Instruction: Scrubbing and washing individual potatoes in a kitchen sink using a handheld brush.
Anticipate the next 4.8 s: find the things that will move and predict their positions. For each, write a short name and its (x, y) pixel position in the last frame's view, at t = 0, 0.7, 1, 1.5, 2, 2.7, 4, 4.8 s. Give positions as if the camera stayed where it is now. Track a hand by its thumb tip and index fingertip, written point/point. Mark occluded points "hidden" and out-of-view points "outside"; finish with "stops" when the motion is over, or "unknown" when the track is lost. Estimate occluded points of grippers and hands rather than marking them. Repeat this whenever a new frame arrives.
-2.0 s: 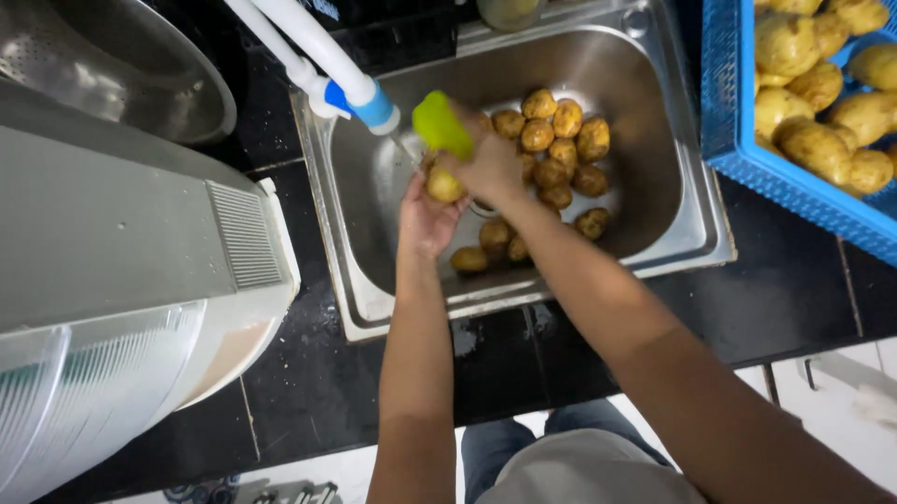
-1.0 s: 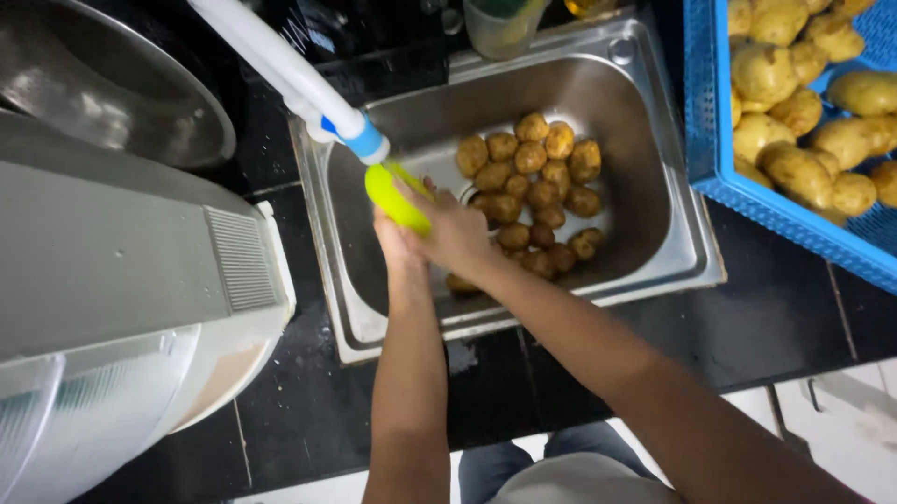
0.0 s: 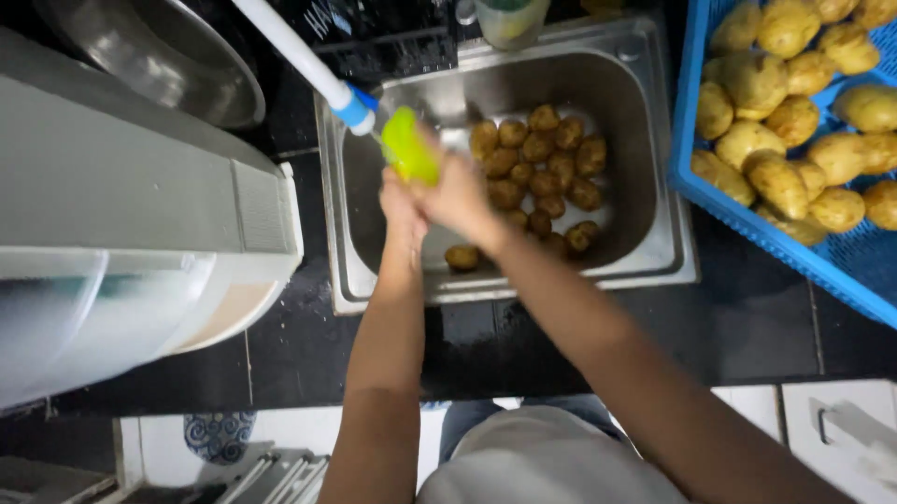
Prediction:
lime green scrub brush: (408, 146) (430, 142) (421, 149) (399, 172) (399, 170) (430, 152) (421, 153) (414, 186)
small round yellow potato: hidden (389, 179) (407, 183) hidden hidden hidden (424, 197) (416, 188)
left hand: (402, 160)/(420, 163) (362, 164)/(382, 162) (371, 153)/(403, 147) (399, 152)/(414, 144) (394, 166)/(416, 160) (401, 171)/(416, 174) (405, 163)/(419, 161) (401, 172)/(417, 169)
right hand: (412, 175)/(418, 129) (427, 147)/(442, 116) (420, 162)/(438, 117) (400, 195)/(409, 148) (398, 194)/(405, 138) (421, 192)/(437, 140) (415, 193)/(424, 140) (414, 221)/(427, 166)

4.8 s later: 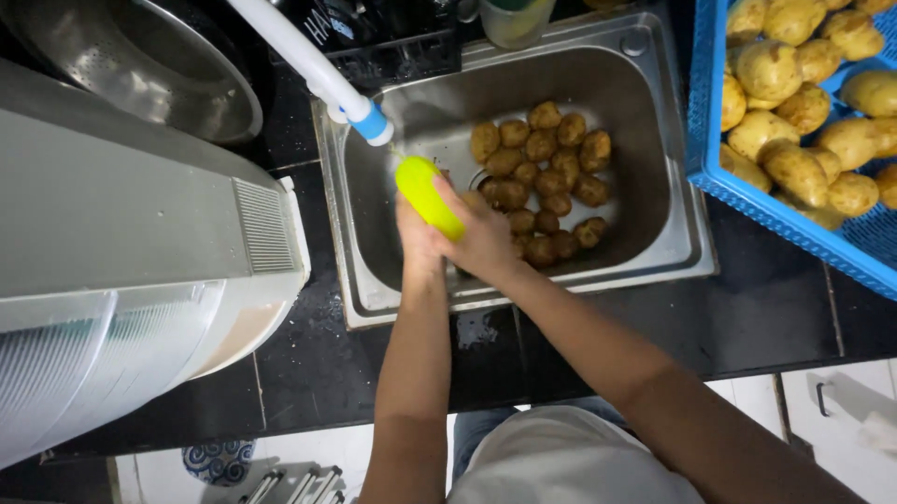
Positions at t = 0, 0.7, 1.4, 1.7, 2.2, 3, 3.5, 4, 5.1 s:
lime green scrub brush: (428, 196) (465, 160) (420, 192) (420, 171) (430, 182) (481, 174) (411, 171) (442, 191) (600, 192)
small round yellow potato: (424, 197) (417, 189) (421, 201) (424, 206) (408, 190) (404, 169) (396, 170) (388, 171) hidden
left hand: (409, 181)/(424, 177) (388, 189)/(404, 173) (390, 172)/(393, 155) (372, 170)/(399, 153) (380, 161)/(412, 149) (377, 157)/(411, 158) (407, 169)/(434, 161) (378, 152)/(412, 146) unknown
right hand: (429, 231)/(441, 175) (462, 157)/(472, 145) (419, 216)/(437, 172) (413, 215)/(425, 164) (428, 212)/(436, 154) (474, 193)/(494, 148) (413, 206)/(422, 153) (442, 218)/(459, 158) (584, 222)/(621, 184)

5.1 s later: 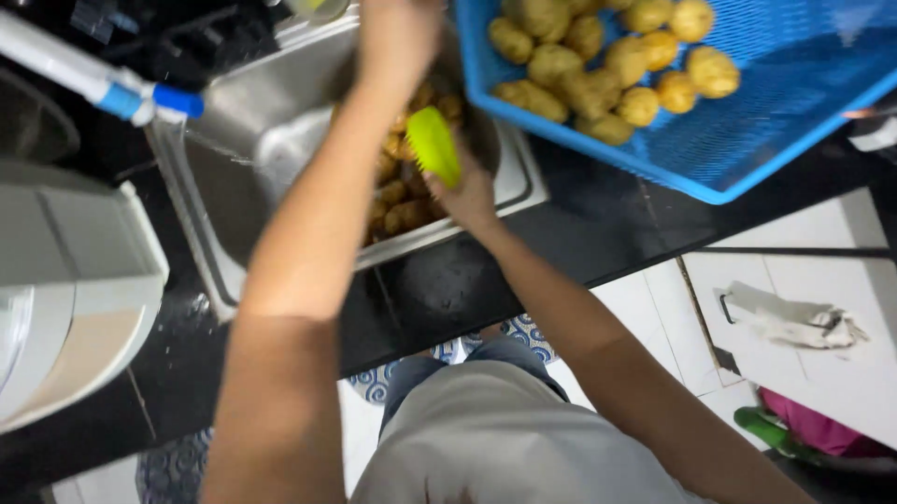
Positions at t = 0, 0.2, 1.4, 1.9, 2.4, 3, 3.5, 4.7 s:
lime green scrub brush: (433, 146) (443, 145) (280, 122) (284, 161) (274, 176) (298, 134) (265, 130) (271, 120)
small oval yellow potato: (355, 240) (355, 240) (316, 177) (292, 176) (266, 174) (297, 177) (296, 187) (317, 178)
right hand: (425, 176)/(452, 135) (439, 171)/(466, 123) (270, 156)/(285, 121) (280, 182)/(287, 134) (284, 197)/(284, 145) (282, 130)/(301, 109) (267, 163)/(267, 114) (279, 164)/(269, 113)

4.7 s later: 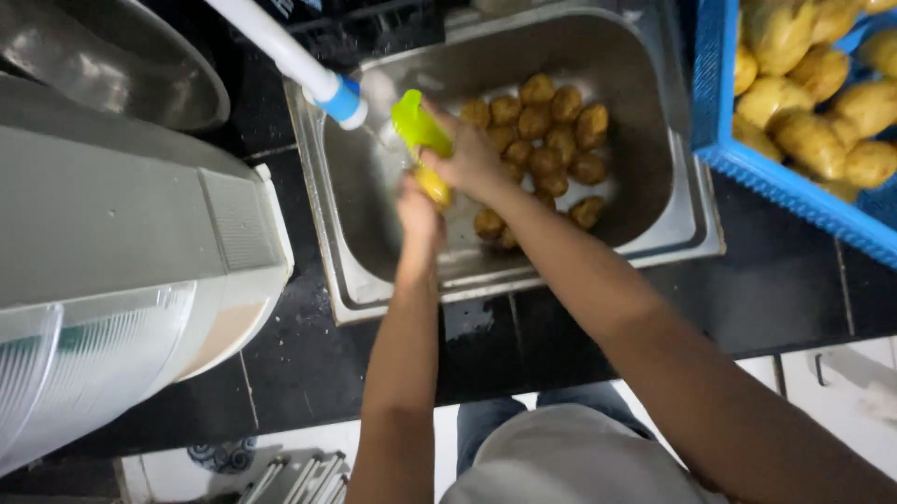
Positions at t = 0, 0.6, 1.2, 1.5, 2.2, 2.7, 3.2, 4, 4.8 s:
lime green scrub brush: (421, 126) (453, 170) (424, 136) (418, 137) (422, 154) (434, 148) (418, 158) (412, 142) (405, 144)
small oval yellow potato: (432, 185) (404, 176) (424, 188) (420, 185) (429, 195) (394, 181) (416, 196) (406, 180) (423, 194)
left hand: (407, 177)/(421, 172) (386, 157)/(404, 161) (386, 174)/(407, 167) (385, 169)/(412, 163) (395, 168)/(397, 159) (366, 165)/(373, 167) (396, 177)/(401, 173) (384, 167)/(375, 165) (392, 165)/(406, 158)
right hand: (418, 173)/(419, 118) (446, 201)/(465, 152) (418, 172)/(428, 120) (412, 173)/(424, 116) (426, 177)/(424, 120) (428, 144)/(438, 121) (416, 196)/(423, 140) (408, 144)/(418, 112) (405, 179)/(409, 122)

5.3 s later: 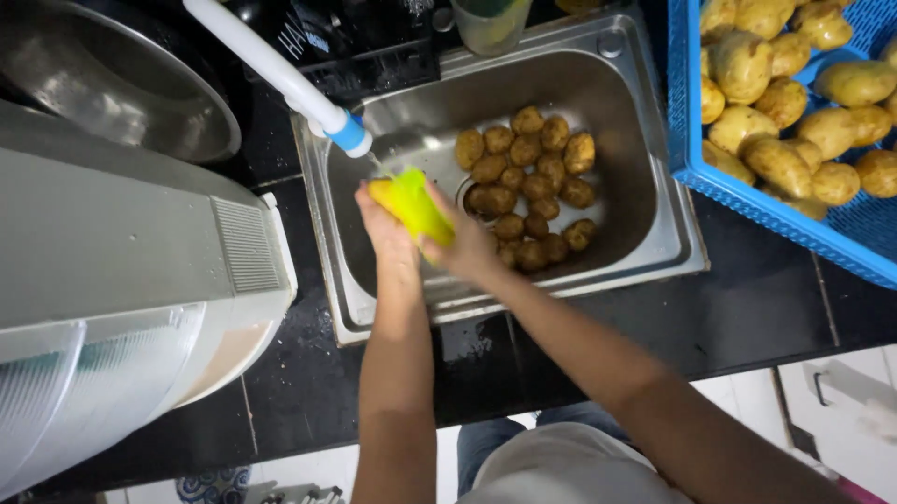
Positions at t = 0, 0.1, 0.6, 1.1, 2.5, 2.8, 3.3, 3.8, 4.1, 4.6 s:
lime green scrub brush: (419, 209) (429, 216) (418, 159) (433, 146) (440, 167) (412, 152) (409, 155) (404, 174) (460, 190) (410, 207)
small oval yellow potato: (384, 193) (385, 193) (425, 207) (413, 202) (406, 189) (416, 198) (413, 201) (403, 197) stops
left hand: (370, 174)/(392, 173) (362, 176)/(385, 174) (401, 181)/(418, 179) (391, 186)/(411, 171) (385, 182)/(363, 159) (392, 188)/(382, 167) (389, 185)/(389, 177) (376, 169)/(402, 170) (367, 175)/(392, 177) (375, 187)/(393, 180)
right hand: (417, 230)/(424, 171) (433, 235)/(442, 183) (417, 203)/(426, 149) (434, 153)/(446, 113) (437, 192)/(446, 141) (413, 173)/(419, 127) (410, 198)/(413, 144) (404, 206)/(414, 150) (457, 209)/(464, 161) (404, 236)/(413, 181)

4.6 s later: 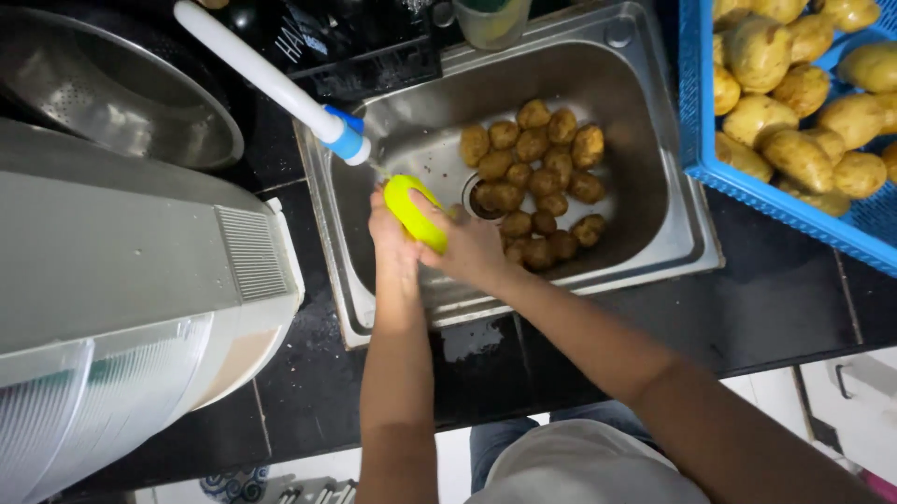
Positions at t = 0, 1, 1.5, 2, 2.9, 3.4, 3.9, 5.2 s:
lime green scrub brush: (415, 213) (405, 157) (416, 192) (412, 163) (419, 148) (438, 170) (408, 161) (409, 189)
small oval yellow potato: (405, 201) (414, 206) (391, 187) (405, 195) (428, 207) (399, 200) (413, 202) hidden
left hand: (380, 191)/(398, 183) (373, 175)/(399, 174) (381, 169)/(400, 164) (381, 186)/(400, 174) (399, 195)/(411, 191) (377, 184)/(389, 187) (386, 190)/(404, 189) (378, 183)/(396, 174)
right hand: (409, 242)/(417, 186) (405, 204)/(406, 143) (420, 213)/(418, 157) (413, 209)/(414, 151) (411, 209)/(424, 166) (432, 178)/(443, 138) (408, 202)/(409, 151) (413, 215)/(415, 155)

